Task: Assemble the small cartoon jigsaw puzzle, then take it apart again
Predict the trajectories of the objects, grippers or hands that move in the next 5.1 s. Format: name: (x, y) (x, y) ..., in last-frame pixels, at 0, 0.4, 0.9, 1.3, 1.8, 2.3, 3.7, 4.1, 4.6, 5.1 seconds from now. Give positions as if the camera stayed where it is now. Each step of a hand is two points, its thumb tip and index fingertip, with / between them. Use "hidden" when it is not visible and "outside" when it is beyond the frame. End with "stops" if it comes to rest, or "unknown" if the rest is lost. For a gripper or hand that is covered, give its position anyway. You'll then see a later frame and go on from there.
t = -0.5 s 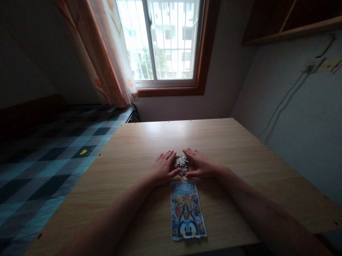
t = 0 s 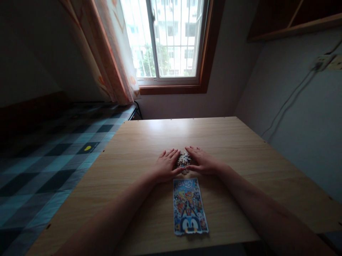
left hand: (184, 169)/(181, 152) (184, 174)/(185, 155) (173, 157)/(175, 150) (173, 157)/(176, 157) (175, 158)/(179, 154) (176, 157)/(178, 152) (163, 142)/(163, 143) (161, 142)/(162, 138) (160, 141)/(161, 137) (159, 141)/(160, 144)
right hand: (186, 169)/(184, 149) (189, 168)/(184, 151) (193, 155)/(186, 150) (190, 157)/(185, 152) (190, 151)/(186, 149) (189, 151)/(186, 148) (194, 145)/(188, 142) (193, 146)/(187, 144) stops

